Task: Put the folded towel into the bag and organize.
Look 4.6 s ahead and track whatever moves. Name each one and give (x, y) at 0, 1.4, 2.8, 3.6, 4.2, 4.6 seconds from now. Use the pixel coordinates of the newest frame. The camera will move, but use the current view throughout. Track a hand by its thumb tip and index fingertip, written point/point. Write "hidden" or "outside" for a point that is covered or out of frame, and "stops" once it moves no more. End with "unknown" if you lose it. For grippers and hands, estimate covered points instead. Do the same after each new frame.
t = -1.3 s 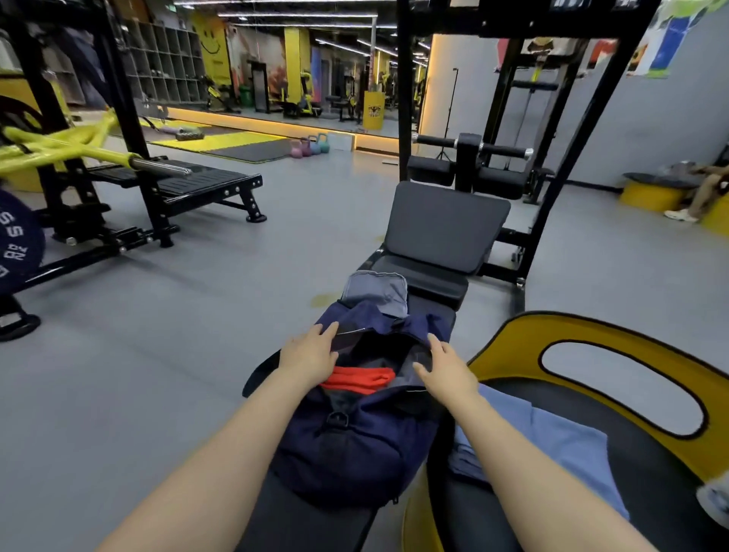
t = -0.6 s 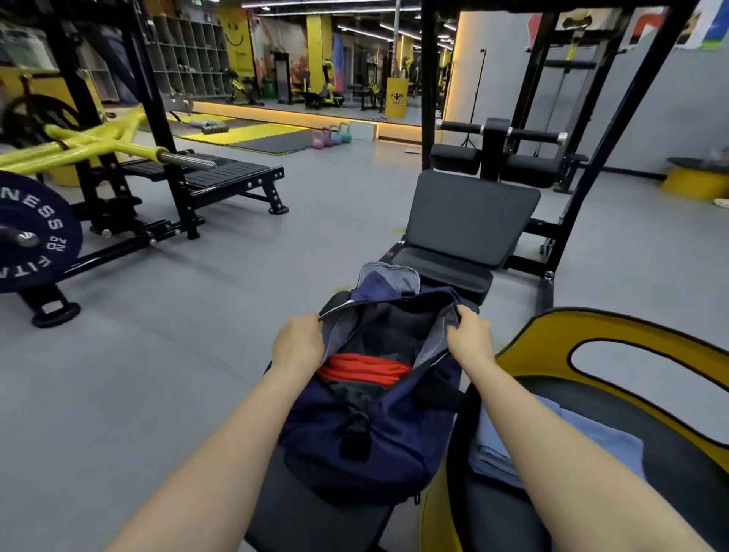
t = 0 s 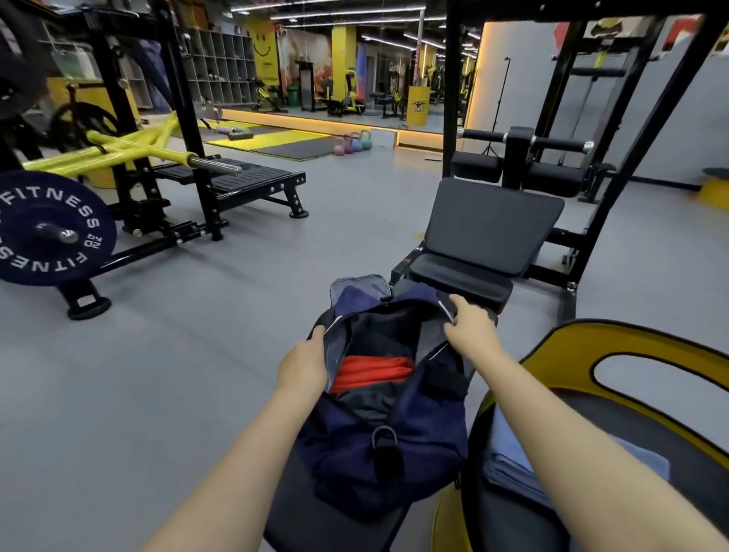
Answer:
navy duffel bag: (382, 398) (378, 397) (380, 400) (386, 423) (386, 423) (391, 421)
red cloth: (371, 372) (355, 355) (365, 401) (389, 445) (400, 434) (427, 422)
left hand: (311, 353)/(318, 329) (319, 364)/(332, 325) (357, 424)/(352, 407) (387, 480)/(381, 448) (413, 462)/(410, 425) (416, 433)/(420, 421)
right hand: (451, 325)/(448, 297) (351, 377)/(373, 384) (381, 410)/(386, 401) (396, 491)/(399, 453) (428, 432)/(449, 441) (457, 397)/(462, 425)

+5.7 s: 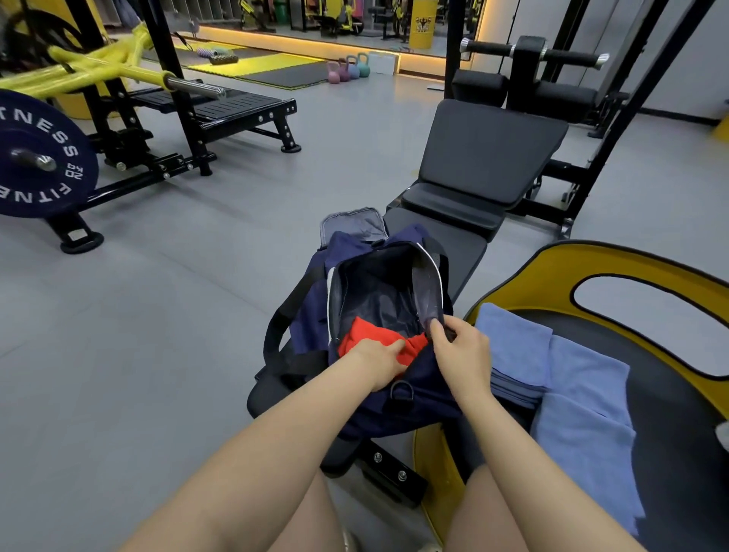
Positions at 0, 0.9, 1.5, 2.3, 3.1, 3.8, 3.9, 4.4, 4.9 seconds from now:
navy duffel bag: (374, 332) (373, 336) (372, 336) (379, 340) (388, 302) (385, 318) (385, 319) (378, 333) (388, 336)
red cloth: (382, 343) (377, 326) (377, 326) (377, 326) (377, 326) (376, 319) (374, 318) (374, 348) (388, 357)
left hand: (377, 369)/(408, 360) (353, 363)/(346, 300) (352, 375)/(351, 309) (358, 280)/(351, 271) (359, 198)/(360, 194) (336, 314)/(347, 280) (334, 321)/(337, 282) (321, 331)/(338, 278) (375, 368)/(351, 309)
right hand: (436, 319)/(433, 340) (392, 365)/(412, 330) (401, 372)/(422, 335) (421, 263)/(423, 264) (459, 217)/(461, 237) (379, 358)/(377, 321) (389, 341)/(378, 321) (376, 390)/(378, 383) (405, 373)/(407, 343)

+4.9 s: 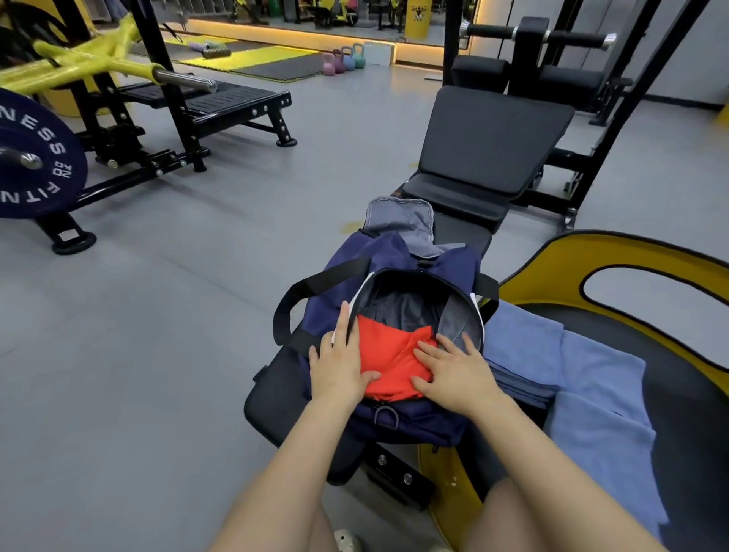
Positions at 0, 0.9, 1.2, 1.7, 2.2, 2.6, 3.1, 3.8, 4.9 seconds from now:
folded blue towel: (524, 345) (524, 345) (524, 345) (519, 331) (508, 320) (508, 332) (506, 334) (441, 247) (393, 273)
left hand: (378, 371)/(351, 309) (372, 316)/(384, 280) (355, 306)/(368, 273) (365, 303)/(372, 275) (359, 299)/(371, 269) (360, 295)/(369, 269) (350, 297)/(363, 256) (349, 301)/(362, 251) (347, 298)/(359, 245)
right hand: (410, 376)/(412, 343) (479, 307)/(479, 293) (512, 322)/(507, 319) (490, 335)/(501, 331) (515, 328)/(502, 304) (508, 331)/(522, 333) (504, 331)/(511, 330) (447, 261)/(454, 240) (412, 287)/(403, 279)

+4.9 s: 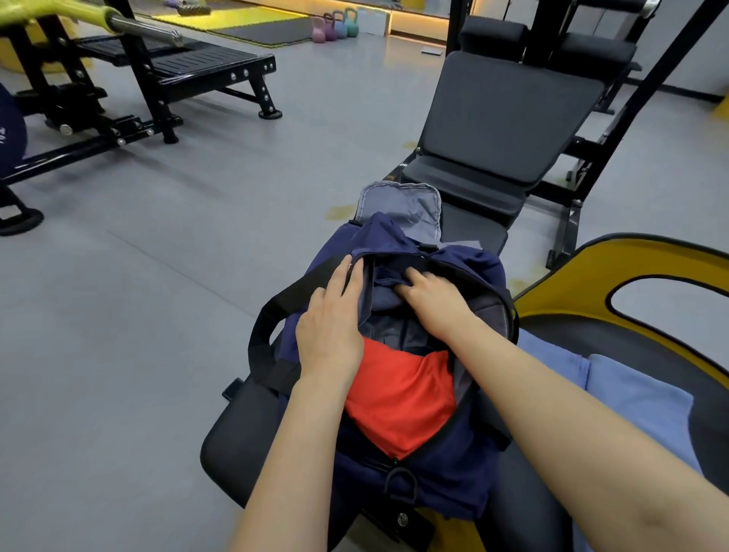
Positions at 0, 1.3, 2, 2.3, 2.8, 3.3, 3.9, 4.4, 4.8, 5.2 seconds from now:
folded blue towel: (396, 285) (408, 311) stops
folded blue towel: (555, 362) (555, 362) (555, 362) (555, 362) (556, 387) (562, 379) (557, 388) (545, 385) (542, 382) (597, 348)
left hand: (335, 319)/(353, 249) (334, 320)/(354, 252) (339, 325)/(368, 260) (340, 327)/(369, 263) (342, 326)/(372, 266) (348, 322)/(368, 268) stops
right hand: (418, 299)/(406, 288) (383, 346)/(374, 307) (449, 309)/(448, 273) (548, 346)/(539, 324) (498, 366)/(520, 374) (543, 368)/(535, 333) (558, 379)/(563, 387) (538, 374)/(553, 391) (529, 370)/(539, 379) (585, 336)/(590, 339)

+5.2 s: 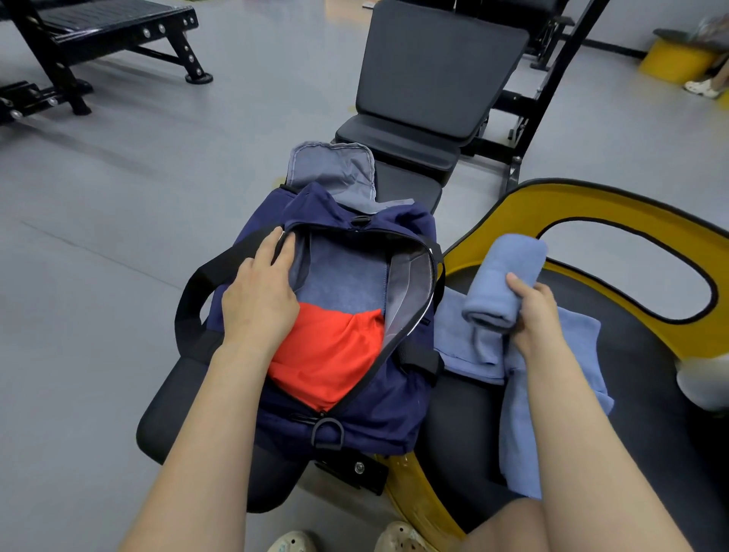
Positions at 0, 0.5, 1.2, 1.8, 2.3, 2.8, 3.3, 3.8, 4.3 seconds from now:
folded blue towel: (505, 282) (402, 207) (323, 276) (326, 262) (338, 271) (337, 276) (333, 276) (334, 274) (348, 279)
left hand: (276, 280)/(285, 226) (269, 284)/(284, 225) (236, 283)/(247, 228) (243, 284)/(257, 230) (246, 284)/(260, 232) (250, 284)/(265, 232) (256, 282)/(272, 229) (262, 279)/(278, 229) (279, 286)/(301, 233)
right hand: (504, 276)/(510, 280) (399, 213)/(420, 198) (353, 279)/(338, 261) (353, 282)/(333, 251) (344, 293)/(330, 284) (321, 297)/(317, 261) (318, 291)/(328, 249) (336, 280)/(344, 246) (442, 262)/(441, 242)

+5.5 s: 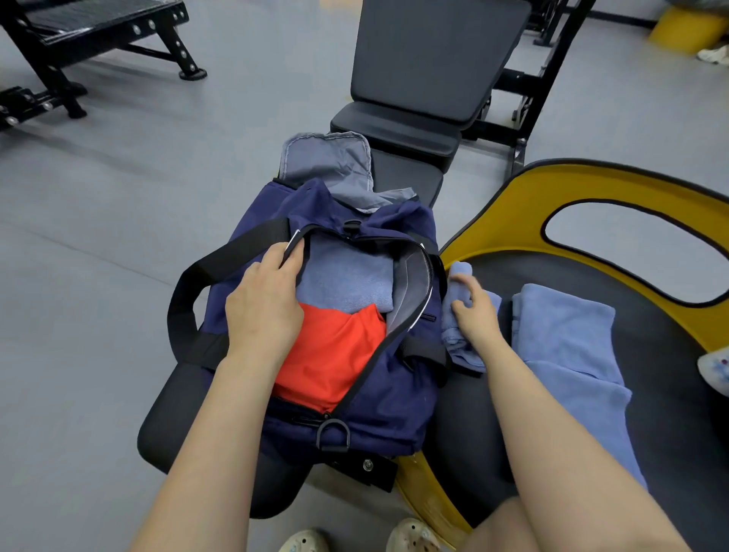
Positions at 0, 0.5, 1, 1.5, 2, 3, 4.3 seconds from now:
folded blue towel: (465, 316) (470, 320) (465, 321) (470, 279) (381, 210) (331, 252) (337, 269)
left hand: (274, 284)/(296, 232) (278, 283)/(297, 232) (275, 284)/(297, 231) (259, 287)/(279, 230) (254, 287)/(275, 229) (250, 279)/(259, 218) (279, 288)/(293, 223)
right hand: (459, 303)/(450, 279) (472, 307)/(473, 307) (463, 312)/(494, 316) (470, 274)/(483, 278) (394, 215)/(406, 184) (355, 284)/(343, 265) (319, 292)/(316, 259)

